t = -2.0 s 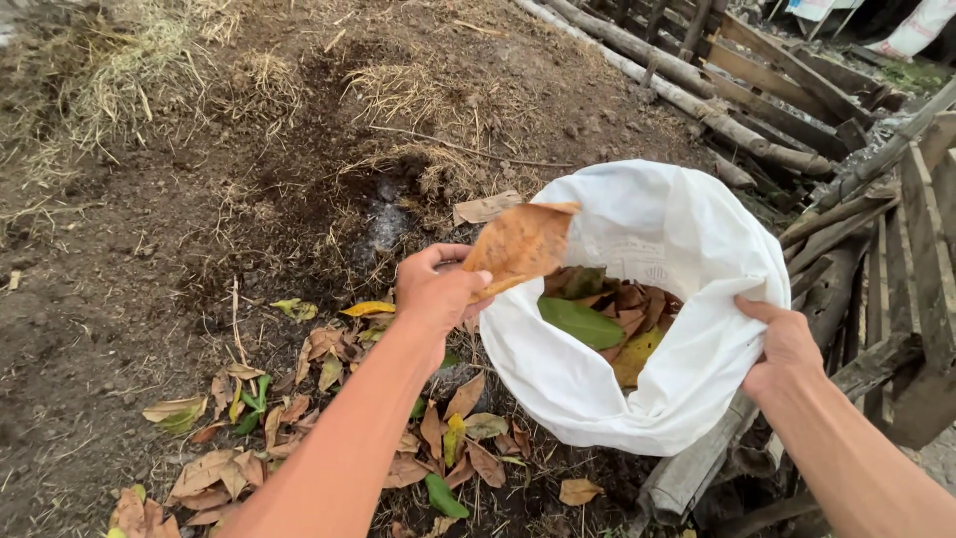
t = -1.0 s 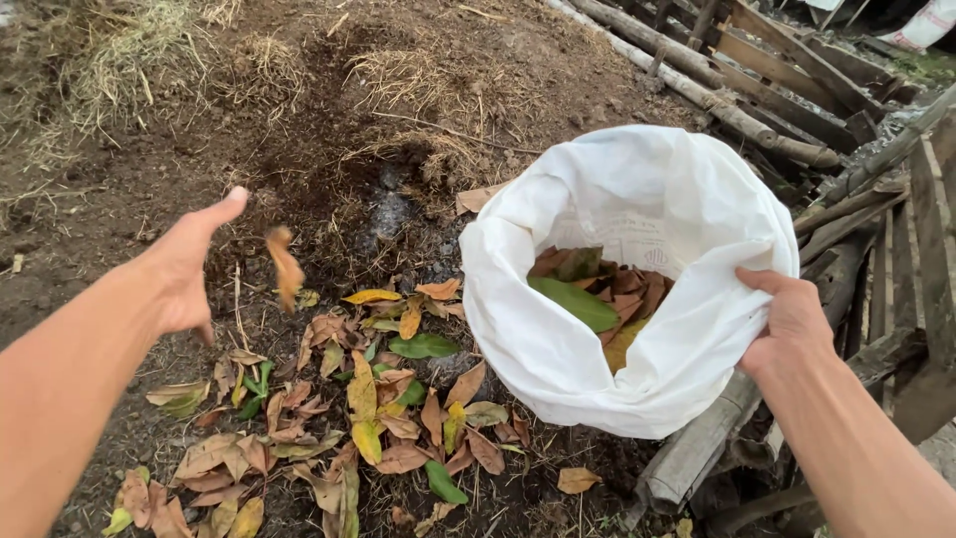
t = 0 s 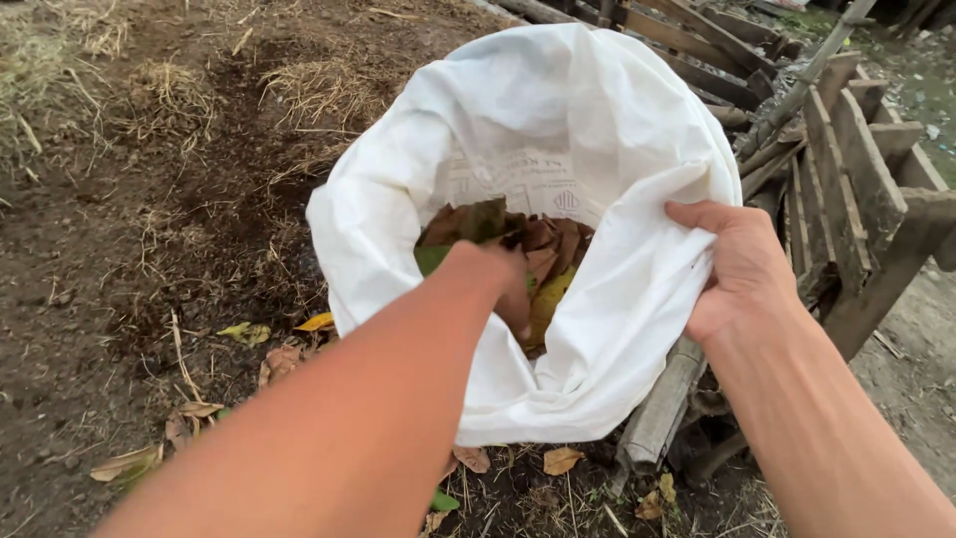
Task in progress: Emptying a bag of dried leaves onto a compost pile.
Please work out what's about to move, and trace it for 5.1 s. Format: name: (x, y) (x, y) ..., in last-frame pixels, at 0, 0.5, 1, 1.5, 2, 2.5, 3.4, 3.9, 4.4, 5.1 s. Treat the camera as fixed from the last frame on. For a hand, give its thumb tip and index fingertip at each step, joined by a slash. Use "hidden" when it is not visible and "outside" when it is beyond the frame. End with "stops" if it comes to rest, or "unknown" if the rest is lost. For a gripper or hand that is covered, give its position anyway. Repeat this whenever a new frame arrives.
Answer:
white woven sack: (530, 232) (532, 262) (535, 257) (564, 281) (574, 281) (569, 279) (535, 294) (513, 296) (524, 296) (554, 307)
crumpled brown leaf: hidden hidden (499, 311) (300, 96) (138, 174) (198, 366) hidden hidden hidden hidden
pale green blotched leaf: (482, 220) (498, 238) (501, 232) (526, 263) (535, 264) (526, 262) (501, 263) (483, 275) (519, 329) (320, 191)
large green leaf: (433, 260) (535, 301) (533, 301) (513, 312) (516, 310) (507, 310) (474, 327) (498, 333) (457, 349) (505, 350)
left hand: (515, 336)/(513, 292) (541, 293)/(511, 288) (516, 305)/(491, 284) (313, 64)/(312, 53) (145, 148)/(145, 149) outside/(18, 301) (468, 262)/(481, 245) (498, 374)/(496, 340) (491, 315)/(480, 314) (329, 206)/(328, 194)
right hand: (667, 203)/(658, 190) (666, 206)/(649, 188) (668, 209)/(661, 196) (685, 235)/(678, 223) (691, 240)/(692, 229) (686, 240)/(683, 226) (651, 249)/(654, 235) (642, 234)/(635, 226) (654, 243)/(648, 231) (679, 258)/(676, 251)

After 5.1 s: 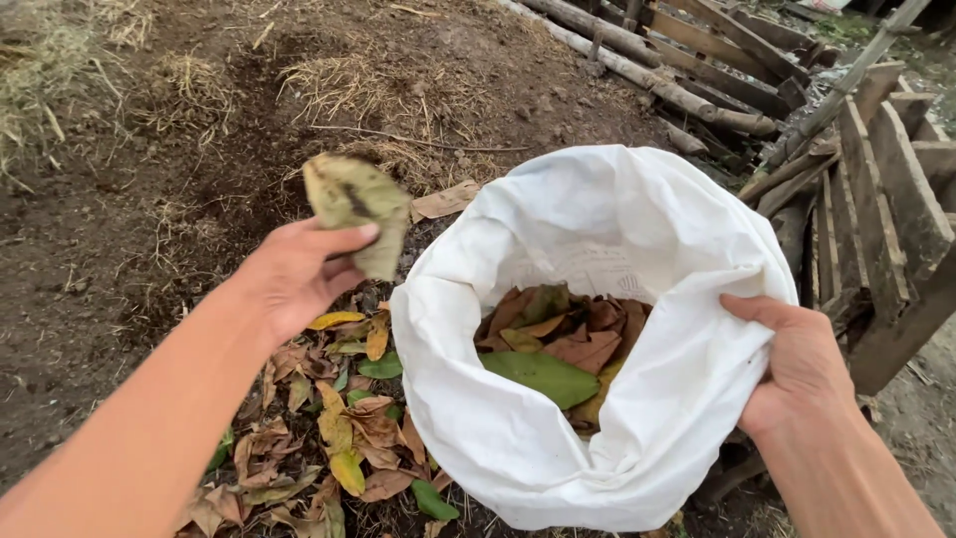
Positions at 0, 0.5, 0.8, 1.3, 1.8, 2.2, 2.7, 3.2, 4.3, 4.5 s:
white woven sack: (590, 336) (575, 341) (577, 336) (578, 327) (578, 320) (617, 263) (604, 291) (576, 294) (626, 293) (632, 288)
pale green blotched leaf: (358, 209) (307, 230) (229, 230) (300, 362) stops
narrow brown dried leaf: hidden hidden hidden hidden hidden hidden hidden hidden (400, 224) (216, 269)
large green leaf: (539, 377) (526, 383) (527, 377) (525, 368) (521, 364) (589, 328) (574, 363) (563, 306) (597, 341) (603, 338)
large reddish-brown leaf: (583, 353) (569, 355) (571, 348) (566, 342) (568, 332) (600, 285) (591, 313) (558, 285) (589, 299) (595, 295)
left hand: (379, 229)/(376, 217) (320, 242)/(315, 232) (113, 154)/(128, 246) (126, 138)/(113, 228) (513, 277)/(509, 257) (568, 375)/(578, 303) (527, 382)/(520, 349) (530, 337)/(531, 329) (380, 254)/(379, 236) (212, 308)/(206, 288)
right hand: (721, 295)/(714, 286) (709, 300)/(701, 284) (712, 295)/(708, 286) (712, 286)/(708, 274) (709, 277)/(711, 266) (776, 226)/(775, 205) (755, 238)/(748, 220) (735, 295)/(723, 266) (776, 278)/(757, 254) (784, 273)/(768, 248)

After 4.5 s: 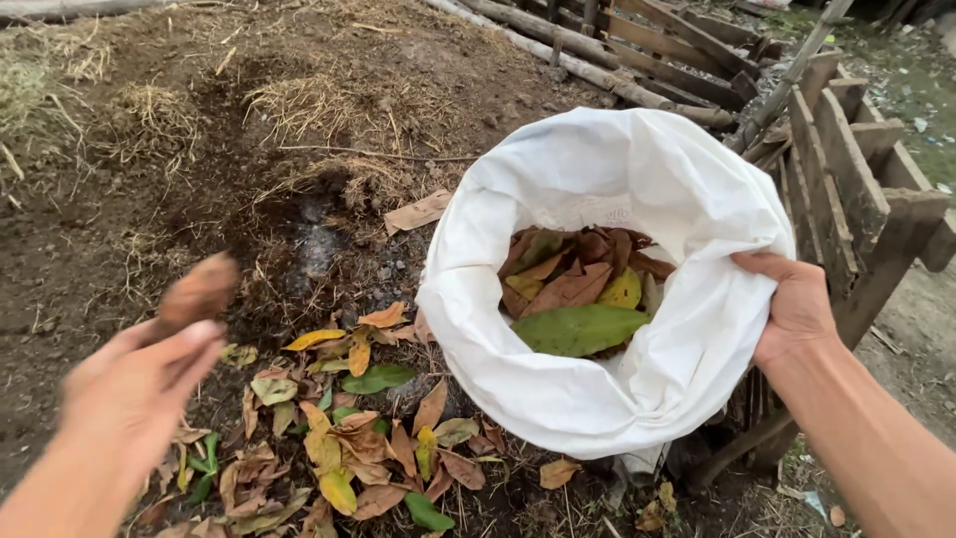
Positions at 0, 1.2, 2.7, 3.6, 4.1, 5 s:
white woven sack: (603, 279) (587, 281) (539, 288) (552, 284) (551, 282) (544, 276)
large green leaf: (580, 329) (553, 328) (531, 339) (541, 287) (536, 307) (534, 335)
large reddish-brown leaf: (569, 288) (544, 288) (526, 286) (535, 283) (539, 281) (530, 273)
left hand: (195, 333)/(186, 314) (470, 267)/(465, 248) (468, 374)/(474, 338) (498, 294)/(500, 267) (510, 320)/(522, 319) (544, 332)/(527, 333)
right hand: (738, 255)/(722, 233) (713, 256)/(703, 226) (704, 244)/(679, 218) (703, 246)/(685, 222) (704, 243)/(685, 215) (699, 239)/(680, 213)

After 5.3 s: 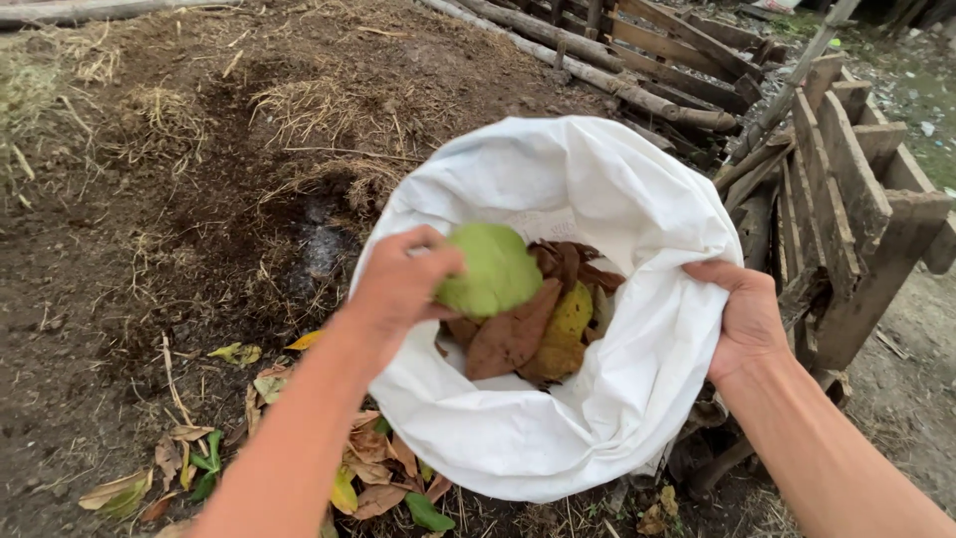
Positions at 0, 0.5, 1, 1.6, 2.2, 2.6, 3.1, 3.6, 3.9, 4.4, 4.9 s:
white woven sack: (548, 305) (552, 308) (553, 303) (553, 306) (503, 281) (501, 294) (505, 290) (547, 290) (575, 299) stops
large green leaf: (487, 269) (226, 245) (330, 343) (344, 377) stops
large reddish-brown leaf: (511, 335) (518, 334) (516, 331) (518, 334) (470, 299) (477, 324) (486, 320) (515, 260) (460, 229) (314, 188) (325, 349)
left hand: (461, 260)/(457, 263) (188, 253)/(193, 234) (136, 243)/(95, 290) (318, 254)/(308, 237) (484, 391)/(467, 350) (489, 401)/(458, 350) (485, 358)/(463, 320) (477, 291)/(482, 241) (412, 240)/(426, 208) (255, 243)/(275, 219) (163, 182)/(120, 230)
right hand: (686, 267)/(671, 240) (688, 271)/(674, 248) (691, 268)/(679, 247) (690, 270)/(677, 243) (666, 230)/(648, 201) (667, 233)/(647, 208) (673, 231)/(654, 207) (689, 251)/(677, 225) (710, 260)/(700, 238) stops

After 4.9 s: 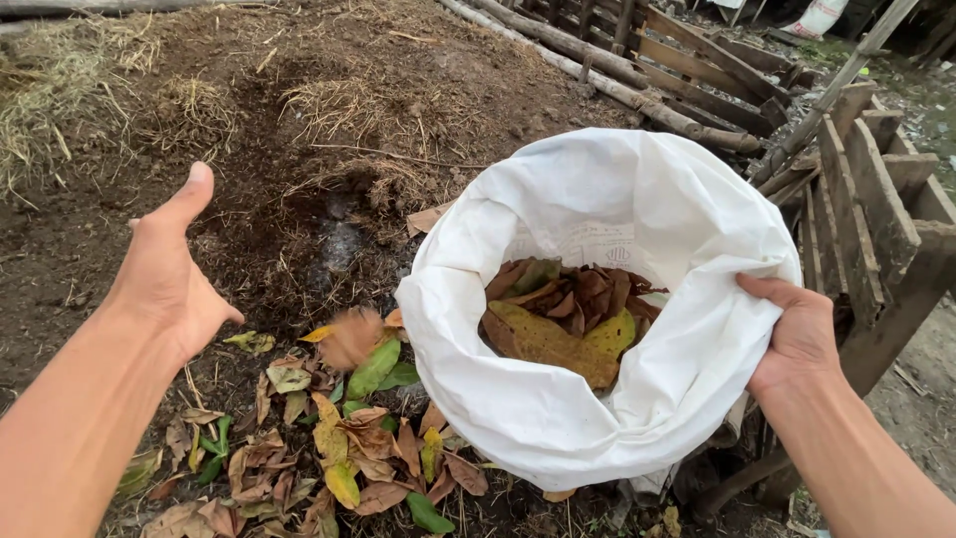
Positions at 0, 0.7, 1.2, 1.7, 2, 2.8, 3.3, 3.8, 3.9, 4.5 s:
white woven sack: (597, 306) (582, 308) (549, 293) (563, 298) (569, 308) (590, 321) (596, 326) (603, 327) (604, 326) (568, 329)
curled tan-brown leaf: hidden hidden hidden (557, 270) (556, 275) (470, 222) (293, 232) hidden hidden hidden
left hand: (210, 164)/(159, 210) (504, 320)/(511, 285) (523, 336)/(531, 266) (529, 316)/(532, 301) (533, 272)/(526, 254) (444, 223)/(453, 218) (278, 206)/(280, 233) (134, 260)/(169, 318) (151, 248)/(175, 307) (509, 329)/(506, 312)
right hand: (740, 277)/(730, 254) (727, 276)/(715, 255) (726, 258)/(705, 229) (734, 264)/(718, 237) (730, 276)/(715, 251) (728, 291)/(717, 271) (738, 295)/(726, 278) (741, 299)/(731, 278) (740, 297)/(730, 278) (705, 278)/(689, 256)

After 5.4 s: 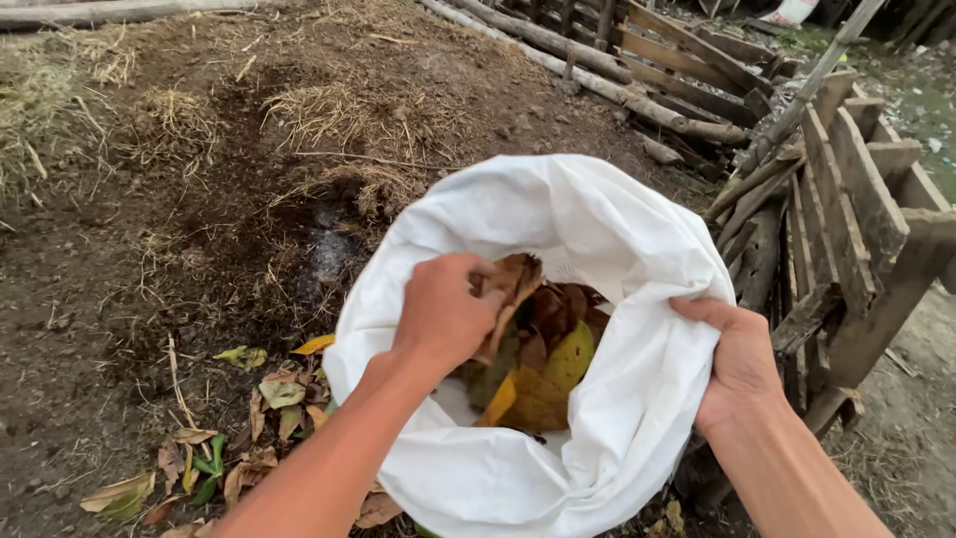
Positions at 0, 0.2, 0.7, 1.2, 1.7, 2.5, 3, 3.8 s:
white woven sack: (532, 351) (542, 358) (551, 362) (549, 361) (550, 353) (522, 345) (514, 327) (517, 331)
folded orange-brown leaf: (508, 296) (493, 265) (460, 270) (235, 274) (267, 393) stops
left hand: (497, 293)/(495, 274) (460, 281)/(445, 248) (424, 295)/(404, 261) (166, 192)/(169, 234) (73, 207)/(75, 270) (514, 340)/(510, 311) (487, 410)/(466, 362) (456, 417)/(448, 396)
right hand: (674, 303)/(657, 278) (675, 309)/(661, 290) (678, 315)/(667, 298) (688, 311)/(674, 291) (686, 309)/(677, 290) (671, 298)/(653, 269) (679, 290)/(663, 252) (681, 290)/(667, 253)

